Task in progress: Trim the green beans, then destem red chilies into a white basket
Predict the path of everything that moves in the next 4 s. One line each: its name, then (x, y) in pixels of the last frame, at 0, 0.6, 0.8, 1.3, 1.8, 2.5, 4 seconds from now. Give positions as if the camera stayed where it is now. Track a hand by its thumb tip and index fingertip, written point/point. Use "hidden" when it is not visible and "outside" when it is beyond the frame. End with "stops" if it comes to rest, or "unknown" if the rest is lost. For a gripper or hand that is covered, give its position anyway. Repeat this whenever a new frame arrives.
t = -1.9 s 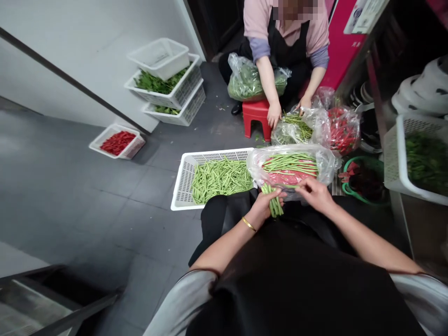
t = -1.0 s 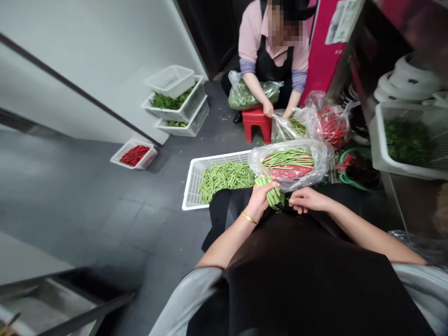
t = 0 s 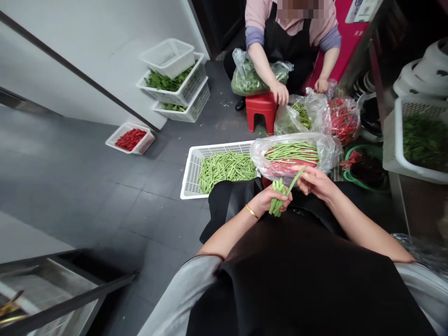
bunch of green bean pieces: (278, 198) (279, 189) (285, 188) (271, 178) (275, 184) (274, 188) (280, 186)
long green bean: (296, 179) (291, 191) (292, 187) hidden hidden hidden hidden
long green bean: hidden hidden hidden (288, 161) (281, 172) (284, 182) (287, 188)
left hand: (288, 199)/(290, 199) (292, 196)/(288, 190) (295, 194)/(292, 187) (278, 172)/(277, 171) (285, 176)/(282, 177) (284, 178)/(280, 181) (290, 182)/(284, 179)
right hand: (301, 175)/(294, 174) (291, 191)/(294, 196) (289, 184)/(295, 192) (296, 162)/(297, 162) (288, 188)/(288, 191) (292, 189)/(291, 194) (294, 179)/(295, 190)

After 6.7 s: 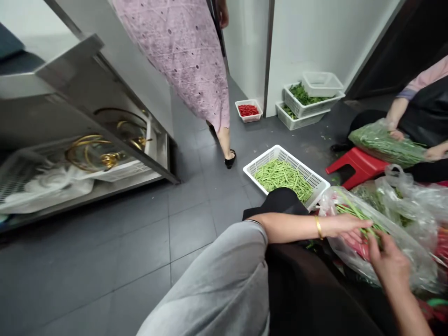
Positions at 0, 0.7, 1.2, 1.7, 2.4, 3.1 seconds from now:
long green bean: (365, 227) (356, 210) (363, 228) (403, 273) (372, 278) hidden
left hand: (376, 227)/(371, 235) (370, 226)/(361, 234) (373, 231)/(368, 238) (371, 218)/(364, 231) (388, 283)/(360, 271) (358, 235)/(353, 236)

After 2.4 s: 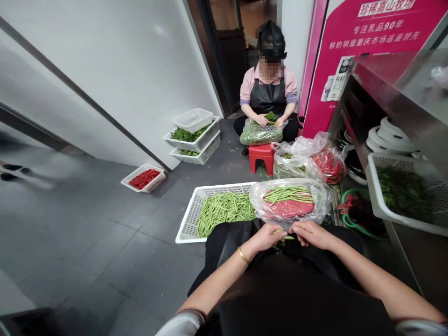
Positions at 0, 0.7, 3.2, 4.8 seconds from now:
bunch of green bean pieces: hidden (263, 226) (254, 230) (274, 233)
long green bean: hidden hidden (265, 230) (280, 234)
left hand: (290, 233)/(281, 240) (267, 213)/(267, 216) (267, 223)/(266, 229) (283, 233)/(277, 240)
right hand: (289, 230)/(291, 239) (282, 233)/(285, 237) (279, 245)/(281, 243) (281, 239)/(285, 247)

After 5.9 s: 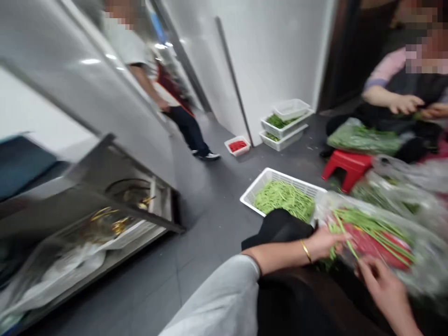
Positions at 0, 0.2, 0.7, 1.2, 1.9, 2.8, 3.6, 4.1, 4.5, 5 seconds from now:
bunch of green bean pieces: (335, 243) (334, 241) (333, 251) (330, 240) (334, 255) (330, 244) (330, 251) (327, 241) (339, 254) (331, 237)
long green bean: hidden (351, 238) (357, 242) (349, 252) (346, 251) hidden hidden hidden hidden hidden
long green bean: hidden hidden hidden hidden hidden (348, 239) (354, 246) (349, 248) (350, 253) hidden

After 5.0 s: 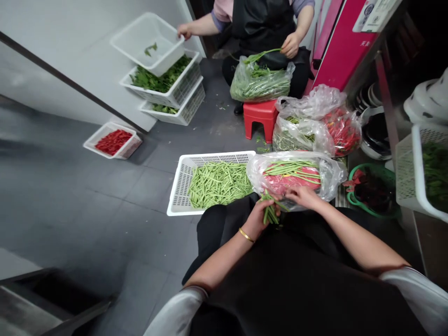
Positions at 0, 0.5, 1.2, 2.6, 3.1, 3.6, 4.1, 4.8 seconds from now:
bunch of green bean pieces: (270, 210) (270, 207) (279, 218) (273, 223) (271, 224) (278, 225) (273, 221) (268, 222)
long green bean: hidden (290, 171) (305, 203) (292, 204) (288, 217) (287, 217) hidden hidden
long green bean: hidden hidden hidden hidden hidden hidden (292, 175) (279, 222)
left hand: (276, 201)/(277, 201) (277, 199)/(279, 199) (291, 221)/(282, 214) (278, 212)/(276, 215) (289, 225)/(280, 219) (288, 219)/(285, 221) (282, 219)/(285, 213) (280, 215)/(274, 212)
right hand: (283, 195)/(286, 197) (285, 176)/(283, 176) (282, 224)/(289, 229) (301, 205)/(297, 201) (294, 217)/(293, 218) (292, 226)/(295, 231) (303, 182)/(305, 179) (286, 236)/(290, 238)

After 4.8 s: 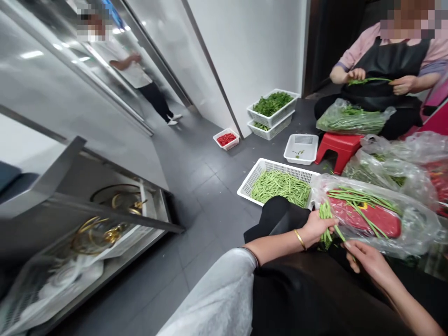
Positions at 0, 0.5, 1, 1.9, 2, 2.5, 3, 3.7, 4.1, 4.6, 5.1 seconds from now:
bunch of green bean pieces: (326, 224) (320, 223) (334, 236) (321, 220) (325, 222) (331, 229) (330, 228) (330, 228) (332, 225) (332, 236) (336, 240)
long green bean: (338, 231) (342, 225) (347, 243) (361, 228) (345, 235) (344, 229) hidden hidden hidden hidden hidden
long green bean: hidden hidden hidden hidden hidden hidden (363, 214) (342, 230) hidden hidden hidden
left hand: (344, 221)/(334, 221) (336, 214)/(327, 213) (341, 235)/(343, 232) (335, 214)/(331, 218) (343, 223)/(339, 225) (346, 226)/(338, 227) (346, 231)/(341, 228) (346, 226)/(337, 223) (344, 226)/(339, 221) (346, 235)/(341, 233) (344, 255)/(344, 246)

